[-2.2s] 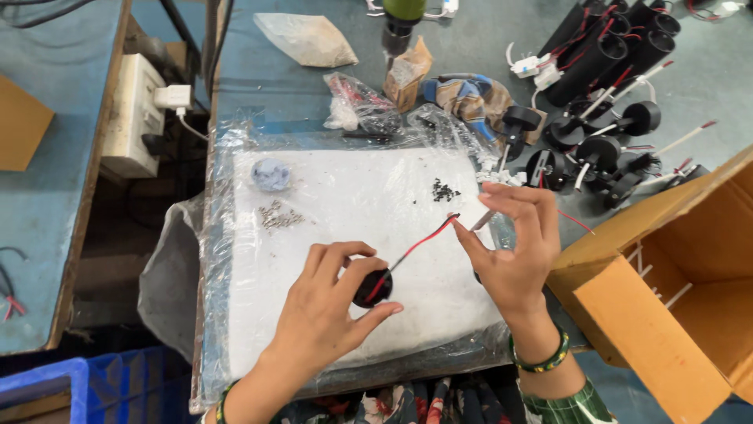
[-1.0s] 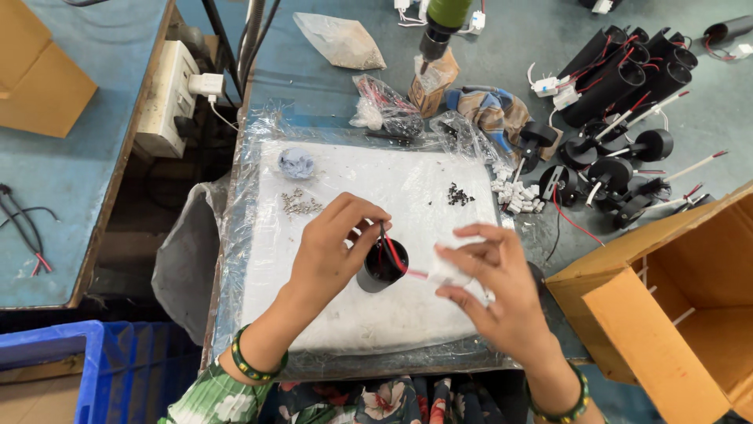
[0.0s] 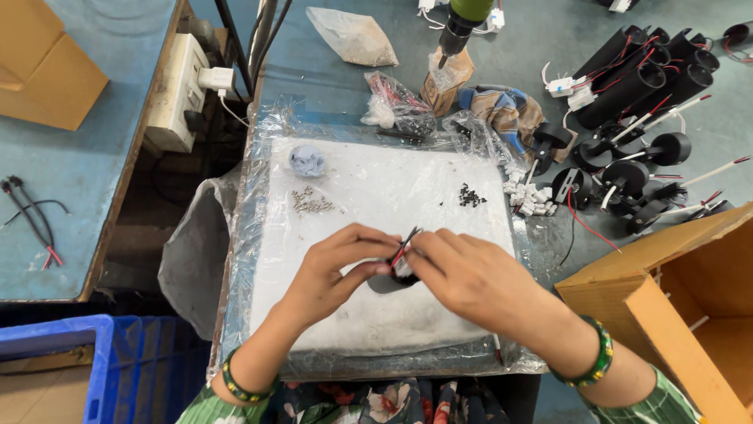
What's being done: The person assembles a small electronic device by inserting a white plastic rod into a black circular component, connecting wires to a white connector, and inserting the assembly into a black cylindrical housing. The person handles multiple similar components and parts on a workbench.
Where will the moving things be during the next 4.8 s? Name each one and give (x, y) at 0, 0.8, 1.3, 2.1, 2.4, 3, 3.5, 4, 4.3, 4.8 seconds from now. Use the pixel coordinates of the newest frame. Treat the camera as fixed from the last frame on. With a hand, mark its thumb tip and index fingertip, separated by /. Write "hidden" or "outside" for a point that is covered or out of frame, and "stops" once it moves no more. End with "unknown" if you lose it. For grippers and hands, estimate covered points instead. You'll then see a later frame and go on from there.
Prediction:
black cylindrical housing: (395, 270) (406, 264) (399, 271) (396, 284) (390, 287) (384, 289) (386, 290) (384, 296) (384, 289) (388, 283)
black round mount with hinged cap and white cable: hidden hidden (487, 304) (507, 283) (488, 267) (463, 282) (460, 291) (419, 300) (440, 300) (526, 291)
small white wire connector: hidden (442, 271) (449, 291) (413, 277) (406, 273) (386, 279) hidden hidden hidden (393, 275)
left hand: (385, 270)/(397, 248) (402, 294)/(410, 257) (401, 308)/(408, 274) (390, 311)/(404, 267) (407, 301)/(401, 264) (393, 287)/(394, 274) (399, 285)/(393, 276) (400, 286)/(392, 272) (386, 304)/(399, 268) (381, 289)/(397, 267)
right hand: (435, 278)/(418, 254) (417, 280)/(421, 257) (461, 323)/(469, 281) (463, 295)/(467, 245) (454, 276)/(454, 229) (435, 296)/(450, 250) (428, 304)/(441, 265) (403, 326)/(421, 273) (421, 318)/(442, 272) (505, 318)/(551, 266)

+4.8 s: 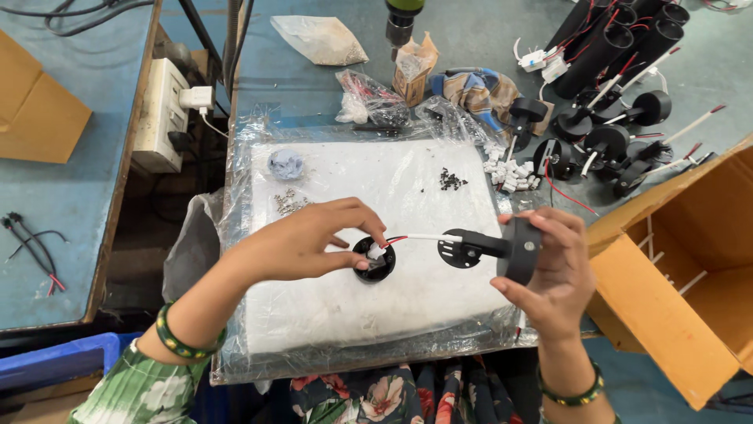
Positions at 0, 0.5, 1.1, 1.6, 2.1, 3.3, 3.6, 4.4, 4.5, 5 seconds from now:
black cylindrical housing: (373, 260) (378, 263) (366, 240) (379, 248) (372, 246) (375, 249) stops
black round mount with hinged cap and white cable: (504, 249) (480, 277) (467, 268) (450, 242) (448, 232) (448, 224) (453, 230) (459, 238) stops
left hand: (366, 266)/(380, 243) (389, 271)/(388, 242) (376, 269)/(370, 247) (387, 279)/(383, 252) (379, 277)/(375, 252) (370, 239)/(376, 231) (375, 260)/(376, 245) (380, 251)/(379, 236) (379, 255)/(373, 244) (375, 256)/(379, 245)
right hand: (490, 280)/(531, 223) (471, 325)/(502, 236) (461, 303)/(484, 232) (445, 279)/(463, 199) (443, 262)/(458, 188) (437, 256)/(454, 188) (443, 258)/(461, 191) (449, 267)/(467, 200) (449, 270)/(465, 204) (455, 262)/(469, 195)

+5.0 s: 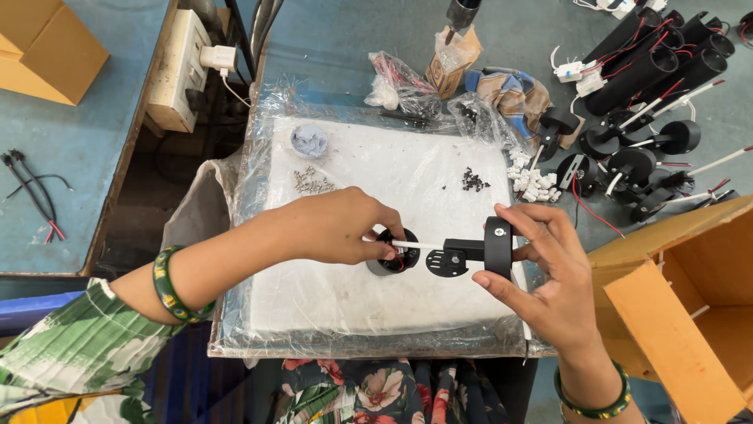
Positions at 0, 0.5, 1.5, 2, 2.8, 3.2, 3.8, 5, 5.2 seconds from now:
black cylindrical housing: (393, 252) (413, 234) (384, 249) (409, 263) (413, 269) (423, 268) (419, 269) (418, 272) (399, 280)
black round mount with hinged cap and white cable: (484, 250) (494, 226) (454, 267) (482, 257) (476, 245) (463, 255) (460, 261) (458, 272) (460, 274)
left hand: (391, 255)/(395, 244) (417, 226)/(416, 217) (378, 281)/(369, 247) (416, 293)/(402, 250) (418, 299)/(402, 261) (448, 291)/(438, 235) (443, 295)/(433, 243) (449, 313)/(444, 245) (414, 331)/(415, 231)
right hand: (475, 273)/(500, 208) (497, 248)/(506, 191) (466, 294)/(462, 231) (517, 233)/(485, 228) (480, 261)/(487, 216) (454, 269)/(462, 232) (472, 272)/(468, 235) (487, 275)/(466, 242) (491, 282)/(470, 245)

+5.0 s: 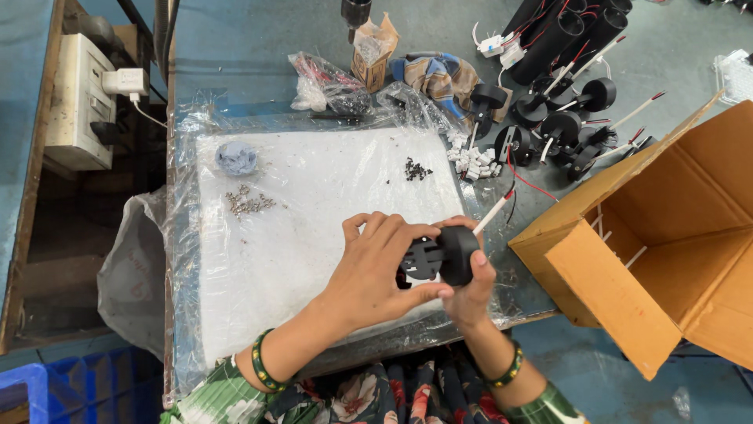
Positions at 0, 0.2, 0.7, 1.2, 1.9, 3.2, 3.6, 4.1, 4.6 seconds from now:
black cylindrical housing: (411, 264) (392, 276) (397, 272) (401, 265) (402, 269) (383, 305) stops
black round mount with hinged cap and white cable: (449, 256) (452, 258) (461, 271) (457, 255) (441, 250) (459, 266) (428, 268) (439, 267) (438, 267)
small white wire connector: hidden hidden (393, 267) (394, 261) hidden (384, 305) stops
left hand: (450, 300)/(432, 231) (417, 327)/(399, 221) (428, 300)/(409, 236) (434, 300)/(411, 236) (435, 306)/(411, 244) (432, 279)/(384, 280) (412, 273)/(376, 279) (412, 277)/(389, 267) (397, 325)/(364, 270)
right hand: (480, 253)/(451, 223) (485, 259)/(456, 225) (481, 272)/(464, 242) (488, 240)/(458, 226) (433, 251)/(432, 226) (461, 263)/(450, 235) (417, 274)/(418, 228) (432, 265)/(424, 232) (429, 265)/(423, 227)

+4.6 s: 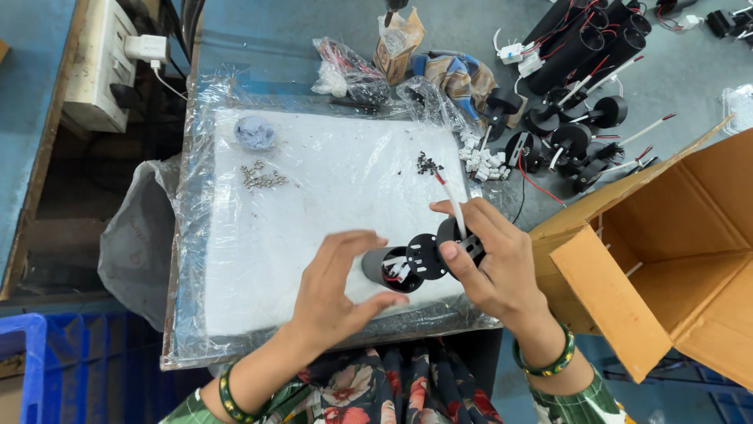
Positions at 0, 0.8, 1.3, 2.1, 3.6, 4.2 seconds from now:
black cylindrical housing: (392, 267) (392, 267) (405, 260) (407, 243) (398, 232) (402, 232)
black round mount with hinged cap and white cable: (449, 245) (449, 255) (469, 243) (459, 221) (441, 210) (442, 206)
small white wire connector: (399, 269) (399, 269) (410, 261) (413, 240) hidden hidden
left hand: (402, 300)/(376, 242) (389, 334)/(376, 227) (418, 291)/(406, 233) (424, 271)/(413, 216) (415, 260)/(404, 206) (415, 262)/(406, 207)
right hand: (442, 241)/(438, 206) (449, 245)/(438, 217) (483, 220)/(460, 208) (460, 207)/(444, 193) (432, 193)/(435, 188) (426, 195)/(437, 192)

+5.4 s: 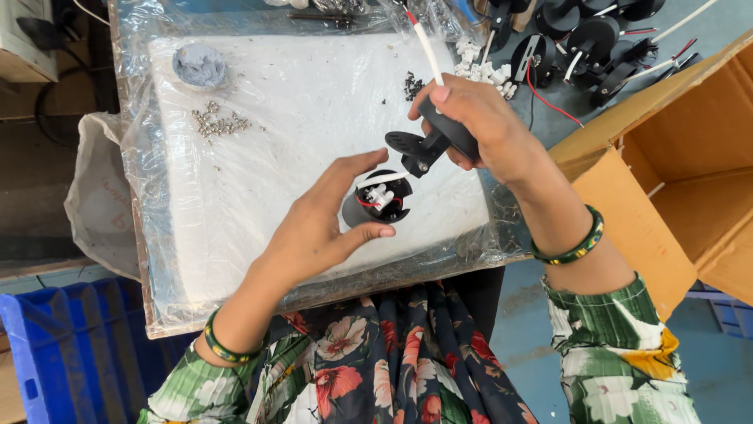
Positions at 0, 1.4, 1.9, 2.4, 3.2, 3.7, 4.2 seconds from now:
black cylindrical housing: (378, 200) (376, 218) (376, 218) (376, 218) (376, 218) (368, 203) (380, 191)
black round mount with hinged cap and white cable: (439, 135) (441, 159) (449, 159) (461, 145) (474, 169) (467, 173) (457, 171)
small white wire connector: (380, 197) (379, 217) (379, 217) (379, 217) (379, 217) (379, 198) (382, 196)
left hand: (394, 235)/(380, 153) (392, 186)/(398, 174) (416, 165)/(434, 144) (424, 183)/(433, 139) (434, 230)/(419, 154) (380, 242)/(372, 169) (383, 226)/(371, 186)
right hand: (443, 90)/(417, 119) (437, 148)/(421, 136) (464, 110)/(421, 144) (486, 108)/(440, 124) (492, 181)/(458, 137) (462, 187)/(448, 139) (454, 205)/(451, 125)

